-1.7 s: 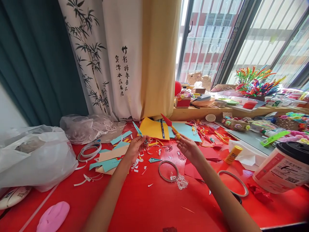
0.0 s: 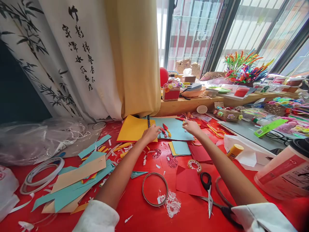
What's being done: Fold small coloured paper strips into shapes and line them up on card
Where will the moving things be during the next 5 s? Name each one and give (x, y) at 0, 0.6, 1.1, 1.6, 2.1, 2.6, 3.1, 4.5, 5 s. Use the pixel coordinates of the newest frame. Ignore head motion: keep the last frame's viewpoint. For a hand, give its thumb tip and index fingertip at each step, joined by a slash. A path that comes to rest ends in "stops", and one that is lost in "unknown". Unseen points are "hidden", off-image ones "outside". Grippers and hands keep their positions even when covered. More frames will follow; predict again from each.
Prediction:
thin tape roll: (155, 189) (155, 189) (155, 189) (155, 189) (155, 189) (155, 189) (155, 189) (136, 176) (134, 173)
yellow paper cone: hidden hidden (132, 163) (131, 155) (128, 156) (144, 171) (147, 161) hidden hidden
left hand: (160, 130)/(160, 130) (156, 126)/(157, 132) (138, 168)/(141, 172) (134, 179)/(138, 188) (133, 182)/(134, 194) (125, 184)/(130, 190) (78, 175)/(86, 176) (128, 189)/(129, 194) (130, 186)/(132, 176)
right hand: (182, 127)/(181, 127) (180, 127)/(179, 128) (144, 171)/(140, 166) (137, 174)/(141, 175) (131, 191)/(130, 194) (145, 174)/(144, 180) (157, 167)/(156, 166) (138, 187)/(133, 178) (143, 183)/(136, 185)

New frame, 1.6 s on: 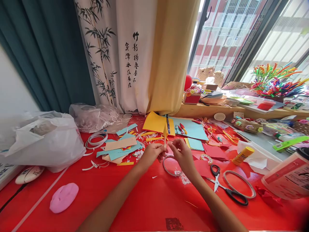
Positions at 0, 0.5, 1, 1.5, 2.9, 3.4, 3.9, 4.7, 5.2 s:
thin tape roll: (172, 166) (172, 166) (172, 166) (172, 166) (163, 150) (162, 147) (163, 150) (157, 145) (153, 143)
yellow paper cone: (165, 132) (164, 132) (174, 143) (177, 136) hidden hidden hidden (169, 140) (167, 145)
left hand: (167, 146)/(168, 153) (165, 149)/(165, 156) (161, 148)/(162, 154) (128, 140)/(130, 142) (164, 150)/(165, 152) (166, 148)/(167, 143) (160, 153)/(167, 157) (165, 147)/(167, 139) (160, 141)/(160, 141)
right hand: (170, 144)/(170, 147) (166, 151)/(164, 153) (175, 144)/(173, 148) (185, 140)/(183, 141) (169, 151)/(166, 146) (172, 150)/(168, 150) (172, 147)/(175, 154) (171, 150)/(164, 144) (170, 155)/(167, 138)

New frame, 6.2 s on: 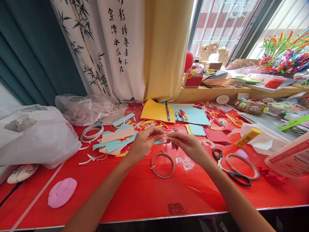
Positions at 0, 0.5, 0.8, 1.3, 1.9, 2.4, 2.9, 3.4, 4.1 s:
left hand: (164, 135)/(164, 135) (165, 135)/(164, 134) (165, 136)/(167, 135) (165, 138)/(168, 137) (166, 139)/(166, 140) (165, 138)/(166, 141) (166, 137)/(167, 140) (164, 139)/(168, 136) (165, 138)/(168, 138)

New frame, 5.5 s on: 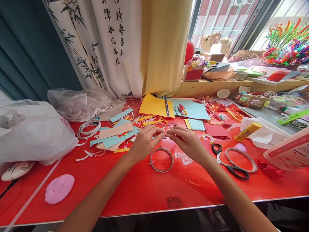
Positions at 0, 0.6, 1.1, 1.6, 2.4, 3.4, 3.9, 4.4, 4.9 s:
yellow paper cone: hidden hidden hidden hidden hidden hidden (165, 125) (181, 123) (185, 127)
left hand: (164, 134)/(166, 135) (163, 136)/(167, 132) (163, 135)/(167, 134) (164, 135)/(167, 135) (156, 127)/(160, 125) (162, 131)/(162, 134) (168, 142)/(170, 141) (163, 131)/(156, 129) (165, 134)/(163, 129)
right hand: (170, 135)/(166, 137) (170, 134)/(167, 136) (170, 135)/(166, 137) (171, 135)/(167, 138) (169, 135)/(166, 135) (171, 131)/(168, 128) (168, 136)/(169, 140) (171, 129)/(171, 131) (167, 133)/(167, 135)

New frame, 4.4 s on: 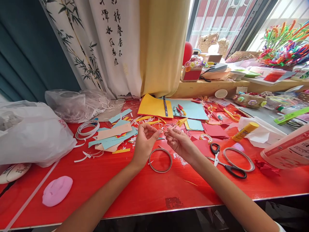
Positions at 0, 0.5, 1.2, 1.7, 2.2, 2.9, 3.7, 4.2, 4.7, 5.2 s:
yellow paper cone: (180, 123) (183, 127) (180, 124) (182, 122) (175, 117) (177, 115) (154, 126) (156, 126) (157, 126) (150, 129)
left hand: (161, 132)/(154, 130) (163, 134)/(161, 130) (161, 135)/(160, 129) (163, 137)/(165, 133) (164, 138)/(167, 137) (166, 138)/(162, 134) (158, 127)/(160, 129) (161, 130)/(161, 131) (157, 125)/(162, 128) (156, 129)/(151, 123)
right hand: (169, 129)/(169, 132) (166, 133)/(165, 136) (172, 128)/(169, 128) (173, 128)/(168, 129) (171, 130)/(163, 125) (173, 128)/(171, 128) (162, 139)/(159, 139) (160, 141)/(160, 143) (168, 136)/(164, 136) (165, 137)/(163, 133)

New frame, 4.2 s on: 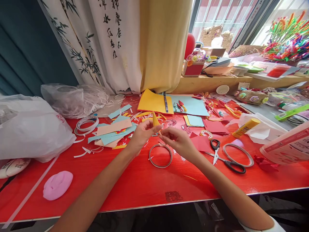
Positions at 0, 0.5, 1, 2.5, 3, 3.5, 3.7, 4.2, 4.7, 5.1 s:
yellow paper cone: (156, 122) (157, 121) (150, 124) (171, 120) (180, 119) (176, 113) stops
left hand: (161, 125)/(161, 127) (157, 121)/(162, 124) (156, 124)/(151, 119) (162, 131)/(165, 130) (162, 127)/(158, 122) (165, 132)/(165, 128) (165, 132)/(165, 129) (165, 133)/(166, 133) (164, 133)/(166, 133) (163, 132)/(163, 131)
right hand: (160, 136)/(160, 139) (168, 131)/(164, 131) (166, 132)/(164, 129) (170, 123)/(169, 124) (170, 124)/(167, 125) (171, 124)/(166, 124) (171, 125)/(166, 124) (170, 126)/(164, 123) (168, 127)/(164, 128) (169, 127)/(164, 127)

